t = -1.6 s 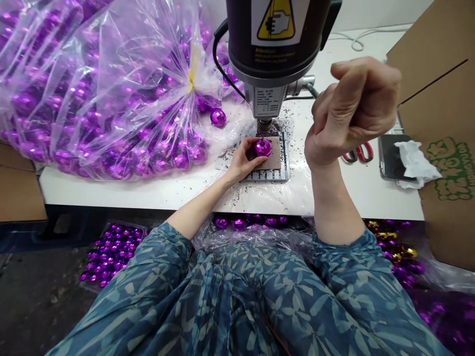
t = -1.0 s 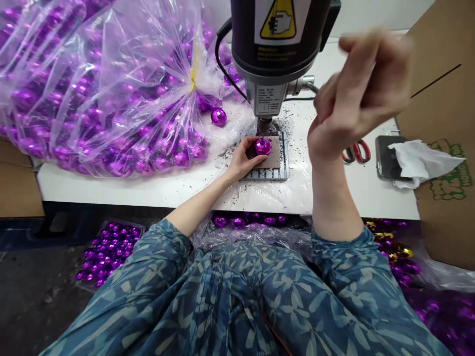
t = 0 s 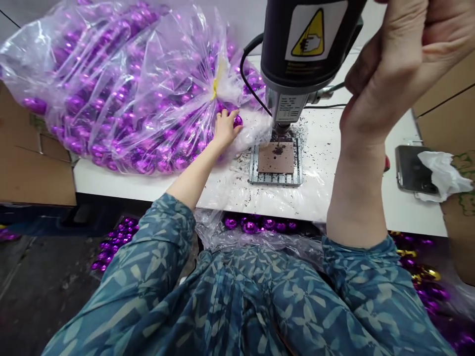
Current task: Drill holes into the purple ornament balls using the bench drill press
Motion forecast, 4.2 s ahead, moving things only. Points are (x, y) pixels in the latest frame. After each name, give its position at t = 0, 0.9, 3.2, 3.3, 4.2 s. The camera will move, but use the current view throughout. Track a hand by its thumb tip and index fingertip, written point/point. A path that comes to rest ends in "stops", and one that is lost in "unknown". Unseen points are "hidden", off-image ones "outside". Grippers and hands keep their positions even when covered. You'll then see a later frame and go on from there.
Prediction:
purple ornament ball: (237, 121) (269, 150) (280, 234) hidden hidden
purple ornament ball: hidden (231, 121) (231, 121) (231, 121) (240, 126)
left hand: (237, 128)/(238, 115) (269, 154)/(263, 143) (280, 252)/(292, 241) (281, 243)/(292, 235) (234, 120)/(241, 119)

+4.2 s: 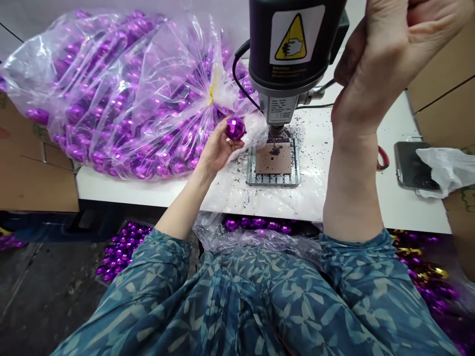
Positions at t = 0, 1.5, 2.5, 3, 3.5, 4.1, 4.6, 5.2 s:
drill press feed lever: (329, 84) (328, 90) (321, 107) (324, 98) (327, 87) (330, 86) (327, 89) (329, 91)
purple ornament ball: (235, 129) (273, 154) (273, 154) (268, 185) hidden hidden hidden hidden
purple ornament ball: (240, 119) (240, 119) (240, 119) (240, 119) (240, 119) (242, 114) (249, 150) (269, 152)
left hand: (229, 123)/(237, 121) (276, 162)/(272, 145) (277, 162)/(272, 145) (275, 192)/(266, 177) (260, 199)/(265, 202) (249, 118)/(245, 113) (247, 147)/(248, 140) (270, 157)/(267, 143)
right hand: outside/(368, 23) outside/(352, 52) (338, 121)/(320, 111) unknown

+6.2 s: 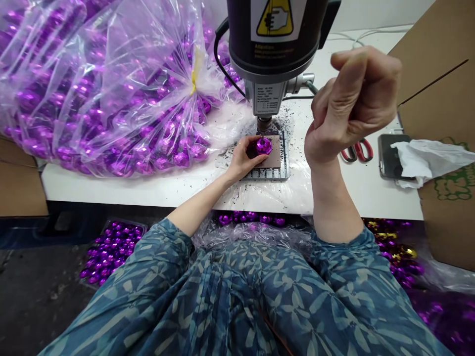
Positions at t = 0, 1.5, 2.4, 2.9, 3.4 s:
drill press feed lever: (313, 89) (316, 77) (316, 68) (316, 71) (317, 76)
purple ornament ball: hidden hidden hidden (215, 109) (252, 144)
left hand: (268, 156)/(261, 139) (263, 243)/(272, 232) (212, 103)/(206, 93) (212, 107)/(216, 95) (253, 144)/(252, 138)
right hand: (357, 66)/(327, 60) outside outside outside outside

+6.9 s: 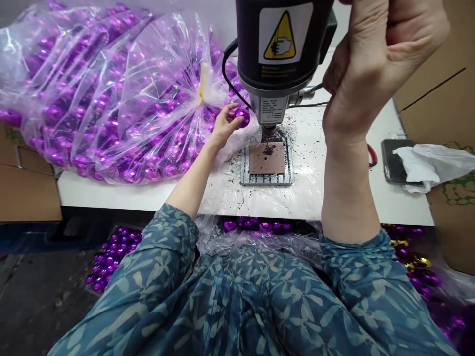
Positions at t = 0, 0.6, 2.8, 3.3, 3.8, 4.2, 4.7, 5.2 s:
purple ornament ball: hidden (258, 152) (285, 228) hidden hidden hidden hidden hidden
purple ornament ball: hidden hidden hidden hidden hidden (241, 148) (261, 151) (262, 153)
right hand: outside/(342, 7) outside/(354, 19) unknown

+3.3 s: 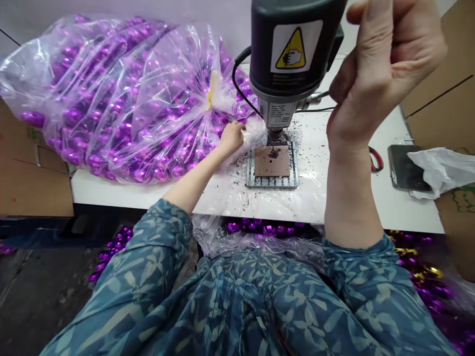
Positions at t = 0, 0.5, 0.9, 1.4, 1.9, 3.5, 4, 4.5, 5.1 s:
drill press feed lever: (324, 94) (326, 92) (325, 96) (326, 97) (326, 99) (318, 114) hidden hidden (324, 92)
purple ornament ball: hidden hidden (247, 152) (266, 155) (267, 156) (272, 157) (287, 229) hidden hidden
right hand: outside/(346, 25) outside/(342, 22) outside/(349, 21) (380, 2)/(347, 33) (377, 5)/(356, 55) (343, 120)/(328, 112) unknown

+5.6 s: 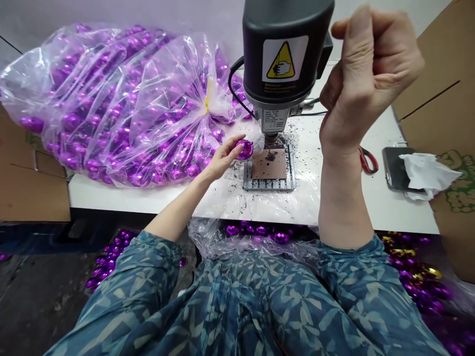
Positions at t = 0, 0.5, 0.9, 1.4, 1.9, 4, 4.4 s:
drill press feed lever: (317, 100) (317, 104) (319, 104) (317, 104) (312, 111) (315, 98) (316, 98)
purple ornament ball: (243, 149) (260, 158) (264, 159) (270, 159) (269, 159) hidden hidden
left hand: (242, 148)/(243, 138) (261, 160)/(257, 149) (268, 166)/(261, 152) (273, 170)/(267, 152) (274, 170)/(266, 152) (234, 129)/(239, 121) unknown
right hand: (370, 8)/(326, 38) (362, 19)/(327, 41) (371, 14)/(331, 35) (364, 28)/(326, 46) (352, 81)/(327, 81) outside/(330, 27) outside/(332, 28)

